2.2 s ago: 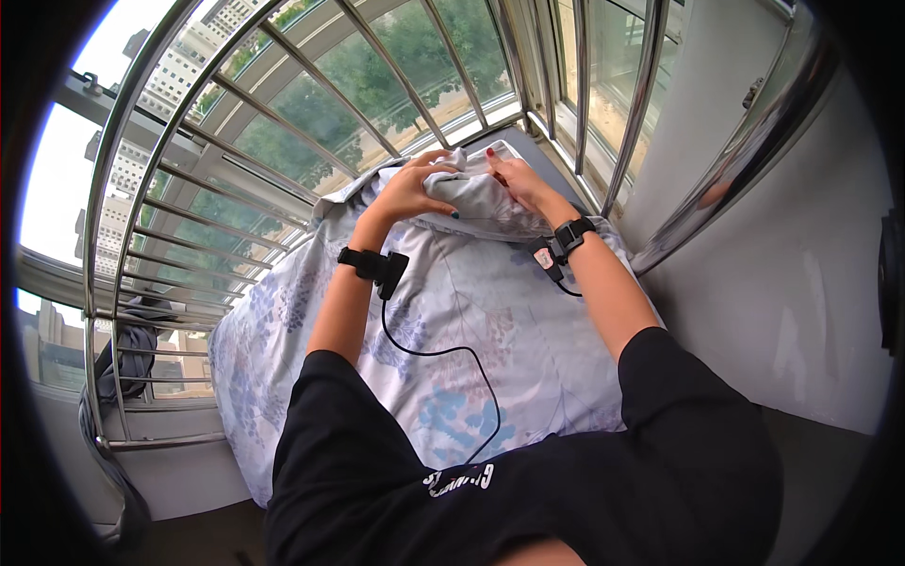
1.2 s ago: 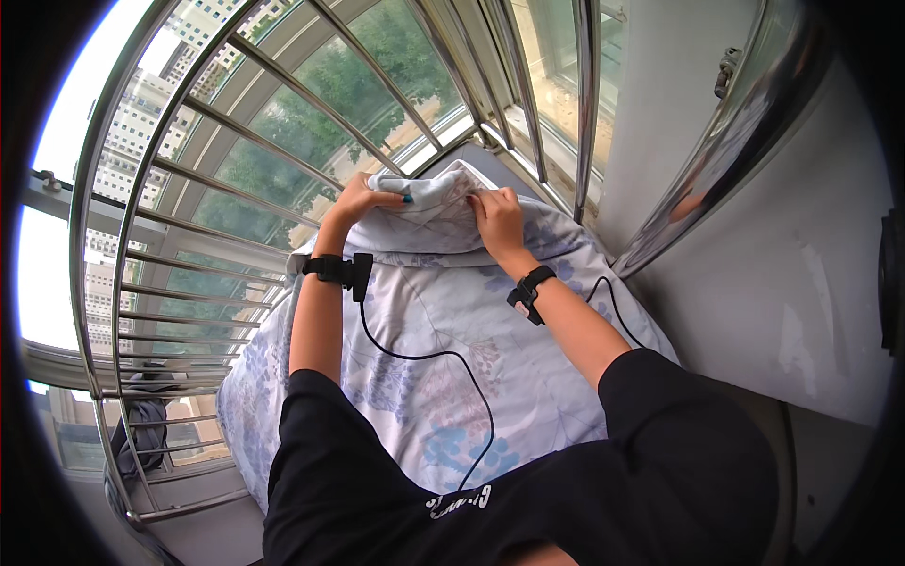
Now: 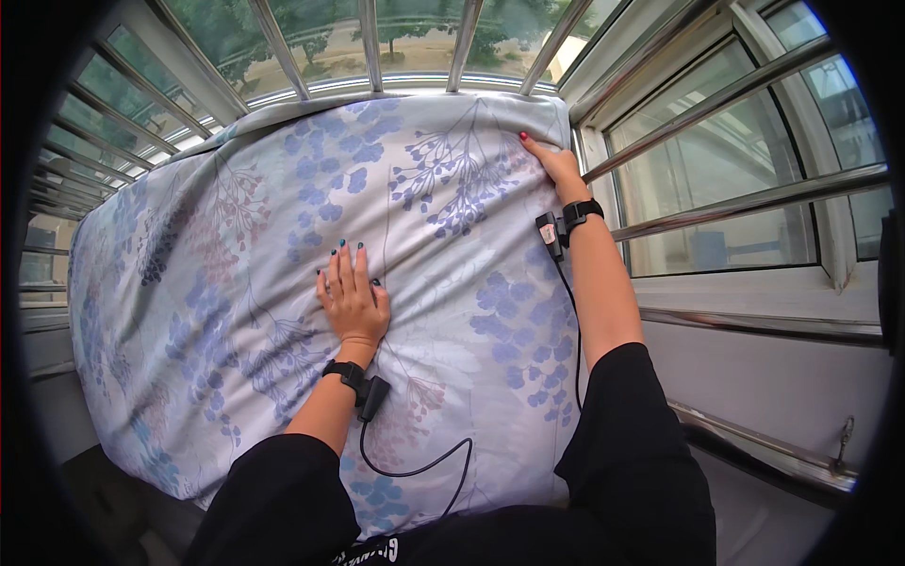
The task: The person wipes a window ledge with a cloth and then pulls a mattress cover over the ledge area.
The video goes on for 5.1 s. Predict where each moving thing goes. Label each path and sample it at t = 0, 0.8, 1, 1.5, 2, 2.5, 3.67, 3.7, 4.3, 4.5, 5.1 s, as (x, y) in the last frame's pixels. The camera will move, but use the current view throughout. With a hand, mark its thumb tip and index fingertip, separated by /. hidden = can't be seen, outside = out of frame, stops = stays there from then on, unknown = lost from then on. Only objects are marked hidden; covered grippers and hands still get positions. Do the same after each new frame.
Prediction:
floral mattress cover: (304, 311) (289, 323) (312, 324) (296, 312) (278, 325) (271, 326) (257, 322) stops
left hand: (366, 288)/(353, 251) (360, 268)/(348, 237) (426, 327)/(409, 299) (434, 500)/(426, 490) (353, 497)/(362, 487) (388, 530)/(392, 527) outside (221, 565)/(233, 565) (212, 448)/(221, 449) (225, 457)/(223, 450) (164, 356)/(168, 372)
right hand: (516, 140)/(542, 153) (531, 372)/(572, 349) (541, 439)/(570, 423) (556, 405)/(545, 408) (548, 476)/(546, 455) (515, 481)/(519, 475) (409, 449)/(433, 455) (412, 452)/(433, 460) (404, 449)/(424, 462) (401, 460)/(416, 472) (354, 141)/(365, 148)

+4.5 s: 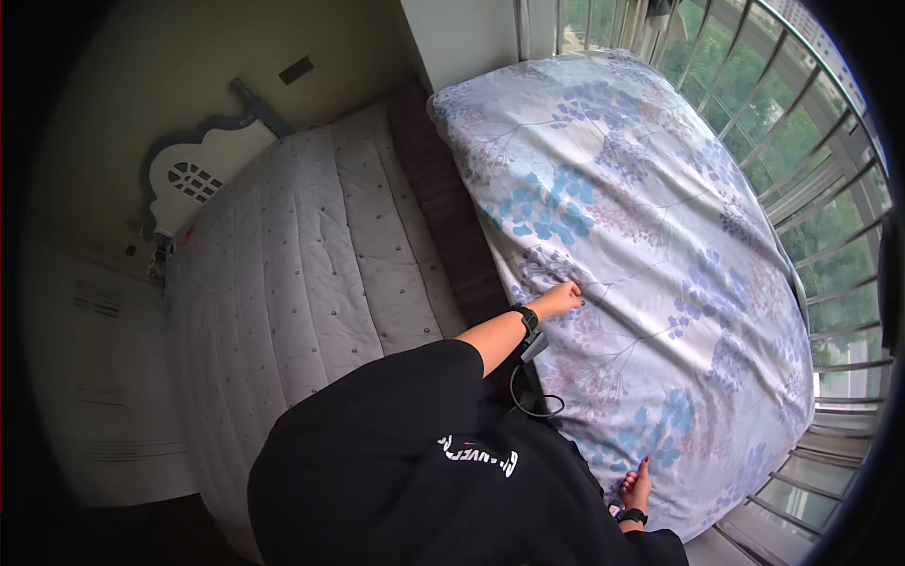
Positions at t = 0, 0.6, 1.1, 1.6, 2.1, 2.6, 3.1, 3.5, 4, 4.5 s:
left hand: (583, 300)/(579, 293) (666, 233)/(653, 237) (654, 230)/(641, 236) (656, 229)/(642, 237) (659, 232)/(645, 239) (658, 231)/(642, 238) (660, 232)/(645, 239) (663, 233)/(646, 244) (600, 367)/(617, 343) (462, 331)/(457, 329)
right hand: (650, 458)/(636, 473) (827, 374)/(823, 376) (773, 273)/(782, 277) (780, 268)/(779, 277) (786, 264)/(779, 276) (790, 260)/(782, 274) (776, 279)/(784, 280) (731, 344)/(755, 331) (707, 320)/(733, 324) (568, 400)/(556, 403)

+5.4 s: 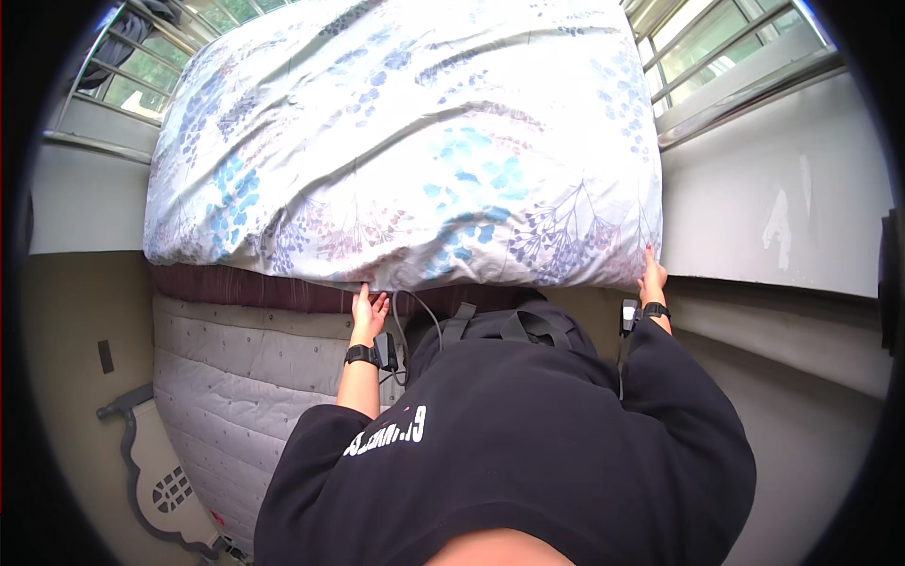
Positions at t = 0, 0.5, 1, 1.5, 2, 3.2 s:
floral mattress cover: (396, 127) (405, 123) (398, 131) (421, 128) (436, 125) (408, 121)
left hand: (362, 282)/(367, 284) (378, 334)/(386, 332) (350, 257)/(369, 251) (360, 277)/(371, 264) (389, 283)/(392, 279) (357, 268)/(370, 250)
right hand: (642, 246)/(646, 261) (632, 243)/(628, 258) (534, 242)/(531, 258) (579, 254)/(578, 267) (582, 271)/(584, 282) (608, 266)/(588, 254)

